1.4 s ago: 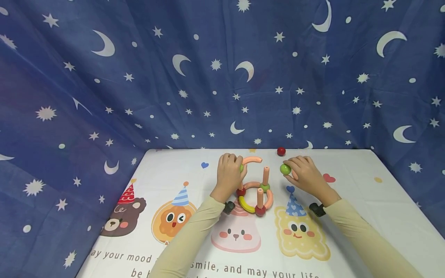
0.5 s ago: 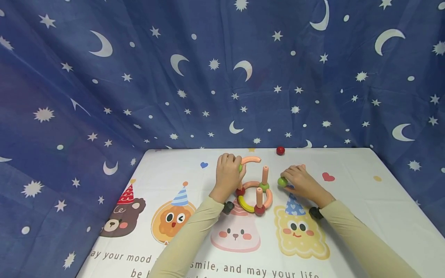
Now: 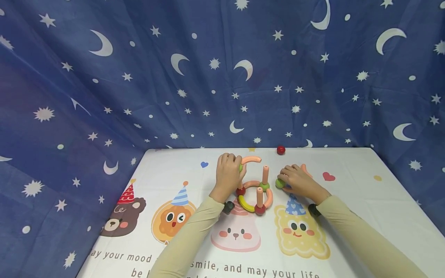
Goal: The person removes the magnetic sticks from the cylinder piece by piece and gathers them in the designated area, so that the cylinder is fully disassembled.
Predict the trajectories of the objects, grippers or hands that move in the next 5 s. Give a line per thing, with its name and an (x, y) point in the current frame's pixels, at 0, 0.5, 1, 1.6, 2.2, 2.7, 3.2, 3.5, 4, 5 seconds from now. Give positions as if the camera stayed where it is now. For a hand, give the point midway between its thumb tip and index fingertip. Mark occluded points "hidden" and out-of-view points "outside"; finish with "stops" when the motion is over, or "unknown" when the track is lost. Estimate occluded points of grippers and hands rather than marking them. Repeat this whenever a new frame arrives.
green magnetic ball: (280, 183) (275, 170) (278, 159) (280, 156) hidden hidden (283, 155) stops
right hand: (279, 184) (274, 170) (281, 165) (277, 164) (259, 163) (255, 164) (254, 162) (254, 163) (255, 165) (259, 166)

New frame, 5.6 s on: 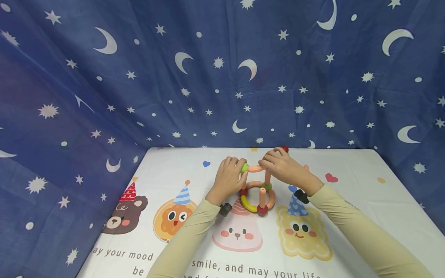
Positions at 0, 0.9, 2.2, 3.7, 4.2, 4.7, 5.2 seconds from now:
curved pink magnetic stick: (258, 168) (259, 170) (268, 167) (323, 165) (322, 169) (318, 172) (318, 172)
right hand: (263, 167) (265, 169) (273, 172) (325, 170) (326, 174) (323, 174) (323, 177)

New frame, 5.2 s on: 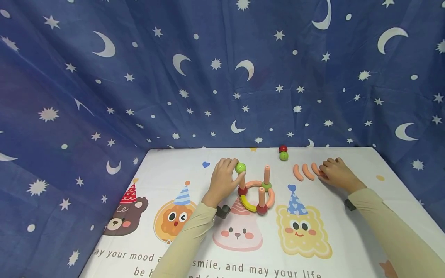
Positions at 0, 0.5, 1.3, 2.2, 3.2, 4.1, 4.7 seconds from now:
green magnetic ball: (241, 168) (241, 168) (241, 168) (244, 171) (243, 171) (243, 171) (253, 159)
right hand: (322, 176) (316, 168) (255, 167) (243, 173) (243, 172) (243, 172) (252, 160)

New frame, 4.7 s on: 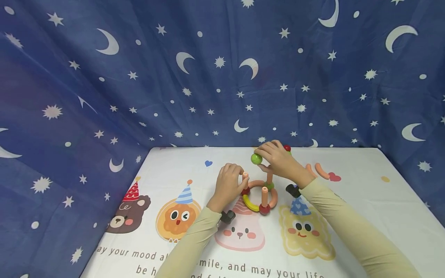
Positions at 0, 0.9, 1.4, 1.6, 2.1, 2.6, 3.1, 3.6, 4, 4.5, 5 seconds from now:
green magnetic ball: (257, 158) (294, 174) (288, 183) (286, 184) (277, 167) (279, 156) (280, 151) stops
straight pink magnetic stick: (245, 181) (246, 181) (246, 180) (246, 181) (246, 181) (246, 180) (247, 180) (237, 180) (227, 185) (225, 190) (226, 190)
straight pink magnetic stick: (265, 197) (265, 197) (265, 197) (265, 197) (265, 197) (265, 197) (265, 197) (265, 197) (256, 196) (246, 199) (245, 199)
left hand: (244, 176) (245, 175) (245, 176) (245, 176) (245, 176) (246, 176) (245, 176) (233, 176) (220, 183) (218, 190) (240, 197)
right hand: (256, 159) (293, 176) (287, 184) (286, 184) (279, 166) (283, 165) (277, 180) (265, 199) (259, 203) (253, 206) (253, 207)

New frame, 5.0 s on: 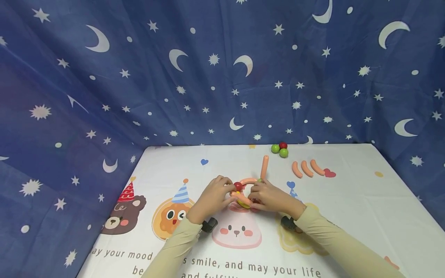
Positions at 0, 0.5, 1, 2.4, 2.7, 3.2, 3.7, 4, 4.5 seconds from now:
straight pink magnetic stick: (241, 198) (239, 202) (234, 206) (232, 205) (226, 201) (209, 187) (194, 176) (190, 171) (184, 169)
left hand: (236, 195) (230, 201) (225, 204) (225, 202) (219, 198) (200, 185) (187, 176) (184, 172) (180, 170)

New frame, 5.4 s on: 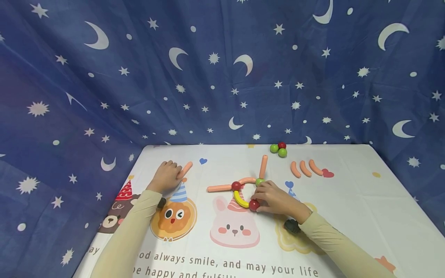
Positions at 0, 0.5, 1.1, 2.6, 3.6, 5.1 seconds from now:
straight pink magnetic stick: (264, 167) (264, 167) (264, 167) (259, 167) (250, 174) (246, 179)
left hand: (181, 176) (184, 179) (217, 166) (257, 158) (243, 169) (237, 178)
right hand: (253, 206) (253, 206) (259, 197) (266, 196) (261, 183) (260, 183)

